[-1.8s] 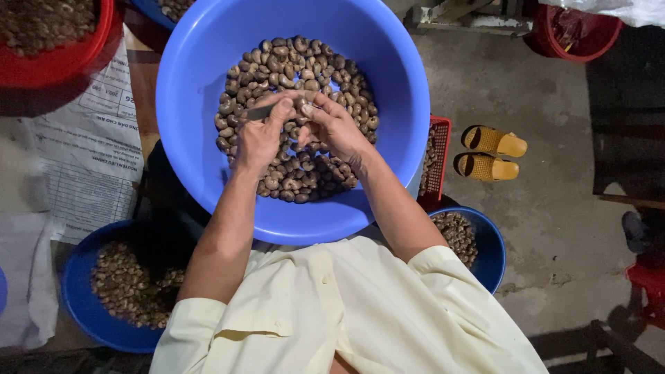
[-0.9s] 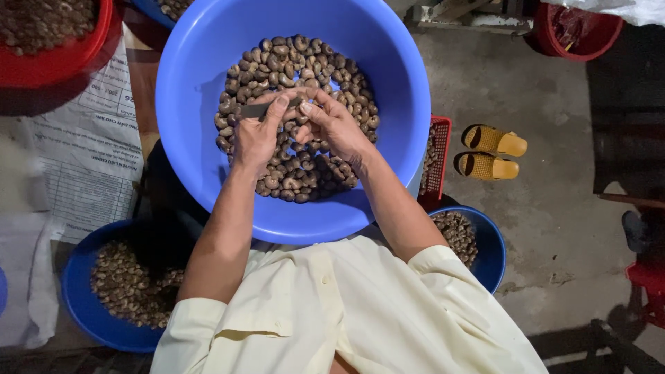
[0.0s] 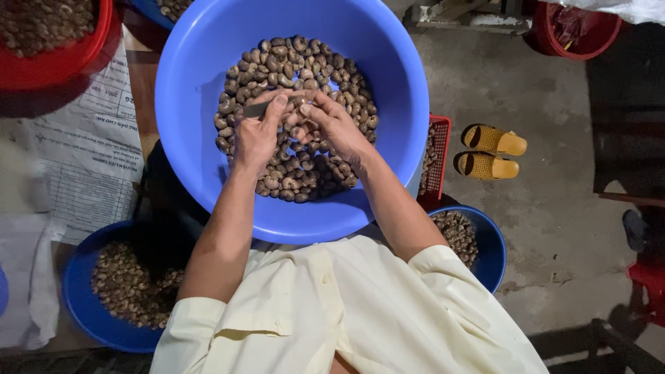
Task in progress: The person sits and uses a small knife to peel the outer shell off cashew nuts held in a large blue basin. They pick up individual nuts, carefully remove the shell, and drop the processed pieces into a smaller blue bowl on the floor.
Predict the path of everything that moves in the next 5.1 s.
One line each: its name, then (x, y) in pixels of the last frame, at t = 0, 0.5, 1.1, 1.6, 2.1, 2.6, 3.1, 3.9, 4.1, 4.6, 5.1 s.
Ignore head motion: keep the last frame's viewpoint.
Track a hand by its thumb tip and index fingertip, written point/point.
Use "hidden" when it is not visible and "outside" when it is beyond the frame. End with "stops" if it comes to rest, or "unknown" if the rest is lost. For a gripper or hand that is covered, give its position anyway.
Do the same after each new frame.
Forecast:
small dark knife: (258, 109) (270, 112) (275, 114) (278, 117) (285, 117) (281, 119) (260, 110) stops
brown cashew nut: (299, 103) (468, 137) hidden hidden hidden hidden hidden hidden hidden hidden hidden
left hand: (282, 95)/(289, 92) (285, 108)/(293, 101) (294, 115)/(292, 95) (289, 110)/(293, 106) (299, 114)/(299, 111) (295, 112)/(296, 110) (282, 99)/(288, 95) stops
right hand: (300, 108)/(292, 93) (466, 143)/(464, 139) (466, 209)/(471, 214) (337, 166)/(330, 151) (336, 168)/(330, 160) (321, 158)/(325, 144) (292, 112)/(293, 99) (296, 105)/(301, 89) stops

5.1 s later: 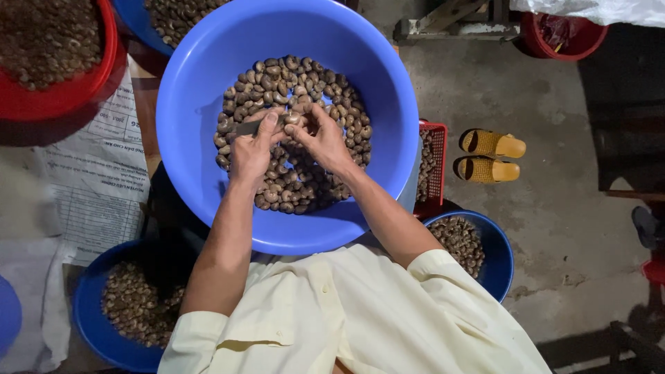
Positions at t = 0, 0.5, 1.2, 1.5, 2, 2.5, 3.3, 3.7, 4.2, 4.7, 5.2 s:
small dark knife: (251, 128) (255, 129) (253, 129) (252, 129) (257, 130) (256, 130) (251, 127) (253, 128) (257, 130) (265, 129) (266, 132)
brown cashew nut: (292, 122) (291, 123) (292, 125) (291, 125) (293, 127) (291, 131) (293, 117) (293, 118) (294, 120) (458, 148) hidden
left hand: (275, 114)/(282, 111) (279, 117)/(285, 112) (282, 116)/(288, 113) (279, 116)/(285, 112) (279, 119)/(284, 117) (279, 118)/(285, 115) (276, 113)/(283, 107) (276, 113)/(284, 106) (280, 118)/(289, 114) (275, 125)/(287, 121) (281, 126)/(285, 115)
right hand: (290, 126)/(295, 108) (286, 130)/(292, 107) (290, 130)/(289, 113) (291, 130)/(290, 111) (290, 134)/(291, 115) (291, 131)/(290, 120) (296, 120)/(285, 115) (296, 119)/(285, 115) (297, 124)/(288, 123) (461, 155)/(457, 153) (468, 230)/(476, 233)

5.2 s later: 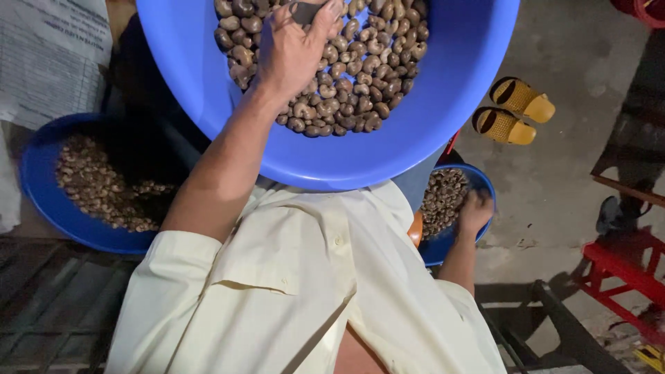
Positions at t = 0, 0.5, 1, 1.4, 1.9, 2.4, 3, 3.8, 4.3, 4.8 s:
small dark knife: (306, 12) (316, 12) (322, 20) (310, 14) (295, 2) outside (297, 1) (301, 5) (297, 1) (314, 16)
brown cashew nut: hidden hidden hidden (353, 16) (350, 8) (350, 5) (349, 8) (352, 9) (350, 4) (369, 4)
left hand: (332, 9)/outside (336, 6)/outside (346, 14)/(345, 5) outside outside outside outside outside outside (355, 5)/outside
right hand: (474, 191)/(480, 195) (389, 49)/(383, 48) (366, 65)/(366, 50) (353, 17)/outside (348, 14)/outside (340, 15)/outside (339, 20)/outside (348, 12)/outside (353, 8)/(351, 6) (367, 1)/(350, 13)

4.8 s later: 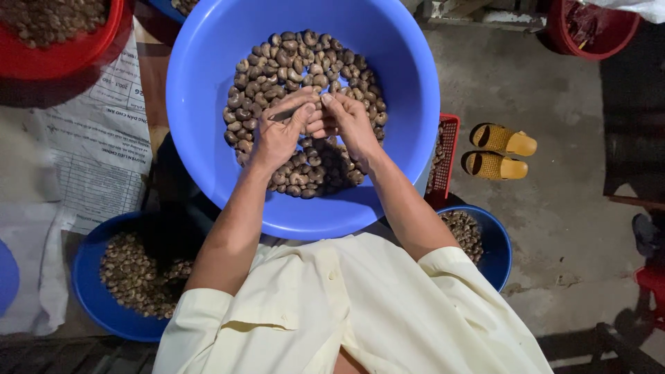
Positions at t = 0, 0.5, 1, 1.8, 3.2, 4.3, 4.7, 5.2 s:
small dark knife: (284, 114) (284, 117) (280, 116) (269, 107) (274, 106) (280, 108) (277, 107) (270, 104)
brown cashew nut: (324, 99) (325, 98) (324, 97) (403, 110) hidden hidden hidden hidden
left hand: (310, 102)/(314, 95) (307, 103)/(315, 92) (308, 100)/(316, 91) (294, 95)/(304, 95) (292, 96)/(296, 91) (292, 99)/(298, 94) (294, 98)/(297, 93) (295, 94)/(302, 89)
right hand: (322, 97)/(313, 107) (321, 98)/(317, 107) (322, 97)/(317, 107) (414, 106)/(405, 108) (325, 136)/(322, 116) (305, 153)/(299, 142) (298, 144)/(300, 133) (308, 105)/(310, 96)

